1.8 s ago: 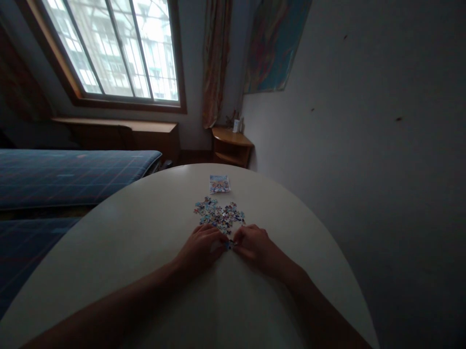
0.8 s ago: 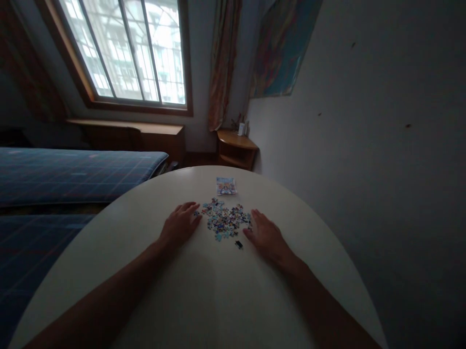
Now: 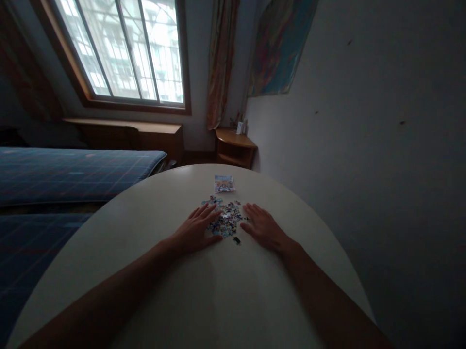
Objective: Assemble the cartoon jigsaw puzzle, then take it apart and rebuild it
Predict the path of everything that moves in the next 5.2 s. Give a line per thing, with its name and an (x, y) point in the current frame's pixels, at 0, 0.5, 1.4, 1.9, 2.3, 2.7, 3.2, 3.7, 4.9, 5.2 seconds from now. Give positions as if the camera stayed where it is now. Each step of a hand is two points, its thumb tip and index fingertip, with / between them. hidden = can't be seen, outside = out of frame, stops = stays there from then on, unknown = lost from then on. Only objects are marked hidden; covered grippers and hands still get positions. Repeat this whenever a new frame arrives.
dark jigsaw piece: (237, 239) (240, 234) (247, 225) (243, 225) (247, 227) (250, 228) (247, 228) hidden hidden hidden
left hand: (220, 238)/(223, 214) (219, 237)/(225, 219) (210, 220)/(212, 211) (216, 231)/(219, 214) (216, 232)/(221, 218) (217, 239)/(228, 230) (217, 238)/(226, 223) (217, 237)/(225, 221) (217, 237)/(224, 236) (216, 235)/(223, 235)
right hand: (239, 225)/(243, 208) (237, 222)/(239, 208) (237, 223)/(238, 210) (236, 230)/(231, 216) (238, 228)/(235, 221) (240, 226)/(236, 223) (237, 232)/(243, 211) (231, 227)/(233, 205) (232, 227)/(232, 210) (233, 222)/(232, 212)

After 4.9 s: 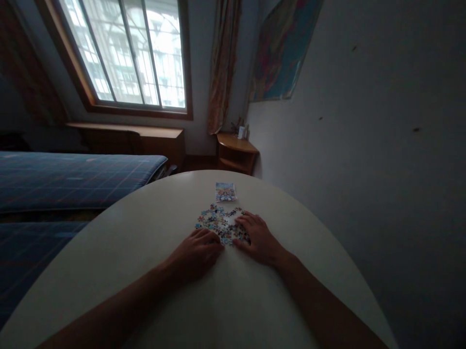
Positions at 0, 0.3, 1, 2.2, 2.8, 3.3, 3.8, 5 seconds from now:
left hand: (217, 252)/(225, 251) (217, 251)/(225, 250) (208, 240)/(211, 235) (211, 242)/(219, 238) (217, 252)/(224, 249) (222, 267)/(230, 269) (220, 267)/(230, 266) (216, 267)/(227, 266)
right hand: (234, 241)/(234, 221) (235, 235)/(234, 224) (237, 235)/(237, 222) (231, 245)/(226, 241) (234, 255)/(233, 252) (230, 247)/(227, 246) (239, 244)/(237, 236) (236, 261)/(224, 254)

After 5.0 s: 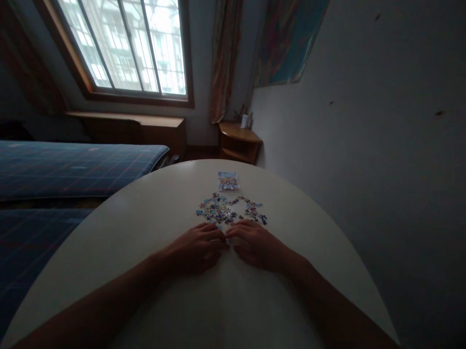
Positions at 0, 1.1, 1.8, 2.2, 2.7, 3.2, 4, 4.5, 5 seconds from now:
light blue knobbed jigsaw piece: hidden (241, 236) (237, 245) stops
left hand: (219, 252)/(229, 252) (223, 244)/(223, 243) (222, 241)/(226, 243) (224, 244)/(227, 246) (224, 245)/(229, 247) (217, 232)/(223, 231) (216, 208)/(218, 210) (219, 217)/(221, 215) (215, 227)/(219, 218)
right hand: (238, 247)/(226, 240) (245, 240)/(242, 235) (242, 243)/(235, 243) (256, 213)/(253, 203) (246, 221)/(245, 210) (247, 218)/(246, 211) (243, 221)/(240, 213) (228, 243)/(220, 225) (232, 234)/(230, 215)

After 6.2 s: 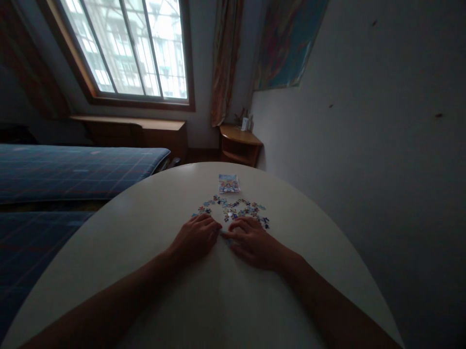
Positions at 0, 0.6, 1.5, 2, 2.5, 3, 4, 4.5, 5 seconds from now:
light blue jigsaw edge piece: (219, 232) (217, 234) (214, 239) hidden hidden hidden (223, 245) hidden hidden
left hand: (217, 231)/(221, 231) (216, 249)/(216, 253) (211, 252)/(213, 253) (212, 249)/(216, 251) (215, 256)/(223, 249) (215, 253)/(223, 250) (218, 259)/(227, 252) stops
right hand: (233, 247)/(222, 236) (234, 246)/(233, 245) (225, 254)/(217, 233) (227, 250)/(221, 244) (229, 244)/(227, 237) (228, 244)/(228, 242) (239, 247)/(236, 243) (235, 240)/(231, 239) (233, 240)/(236, 244)

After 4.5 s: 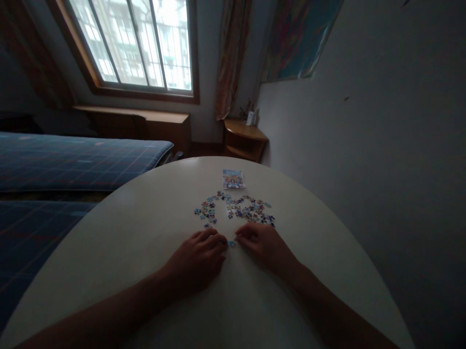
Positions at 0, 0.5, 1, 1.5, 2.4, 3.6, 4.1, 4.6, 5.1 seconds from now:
left hand: (222, 256)/(227, 252) (222, 255)/(229, 251) (221, 256)/(229, 250) (225, 265)/(238, 249) (219, 250)/(227, 248) (205, 224)/(212, 215) (213, 234)/(225, 215) (221, 254)/(236, 247) (221, 251)/(234, 244)
right hand: (239, 238)/(235, 237) (237, 238)/(239, 242) (238, 235)/(241, 239) (251, 247)/(246, 243) (247, 250)/(239, 245) (258, 219)/(255, 220) (240, 227)/(235, 222) (244, 234)/(245, 234) (253, 237)/(245, 234)

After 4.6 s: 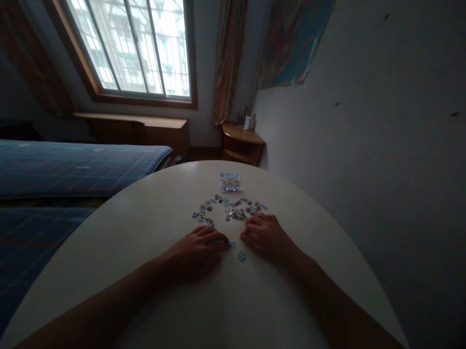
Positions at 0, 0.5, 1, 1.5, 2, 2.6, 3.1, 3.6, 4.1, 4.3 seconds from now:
small pale blue jigsaw piece: hidden hidden hidden hidden (225, 201) (225, 201) (224, 201) (223, 200) (232, 227) (236, 230)
left hand: (218, 256)/(233, 249) (218, 254)/(231, 247) (217, 253)/(230, 247) (216, 252)/(230, 246) (211, 241)/(221, 233) (212, 217)/(217, 212) (220, 200)/(225, 201) (220, 203)/(225, 200) (228, 227)/(227, 226) (230, 228)/(230, 230)
right hand: (241, 236)/(242, 237) (250, 240)/(242, 237) (247, 241)/(243, 237) (250, 242)/(244, 241) (248, 228)/(242, 225) (248, 224)/(242, 222) (248, 226)/(241, 224) (247, 224)/(241, 221) (237, 231)/(236, 232) (241, 230)/(240, 234)

